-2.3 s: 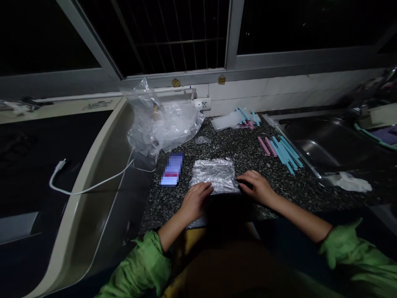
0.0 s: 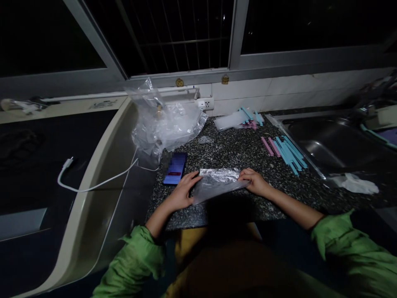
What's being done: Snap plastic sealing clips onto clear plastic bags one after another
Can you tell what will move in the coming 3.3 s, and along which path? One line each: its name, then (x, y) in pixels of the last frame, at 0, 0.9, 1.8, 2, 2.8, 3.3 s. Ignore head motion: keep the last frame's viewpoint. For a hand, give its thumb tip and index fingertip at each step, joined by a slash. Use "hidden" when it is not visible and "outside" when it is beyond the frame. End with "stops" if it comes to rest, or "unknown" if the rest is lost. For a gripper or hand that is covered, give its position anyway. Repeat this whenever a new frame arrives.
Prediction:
small clear plastic bag: (219, 183) (219, 177) (216, 174) (216, 173) (221, 172) (217, 173)
left hand: (196, 195)/(203, 177) (202, 182)/(204, 186) (218, 189)/(219, 181) (218, 190)/(217, 180) (211, 177)/(211, 178) (211, 182)/(209, 187)
right hand: (242, 181)/(237, 183) (237, 176)/(244, 186) (233, 171)/(229, 166) (232, 170)/(229, 166) (232, 177)/(229, 163) (225, 161)/(228, 162)

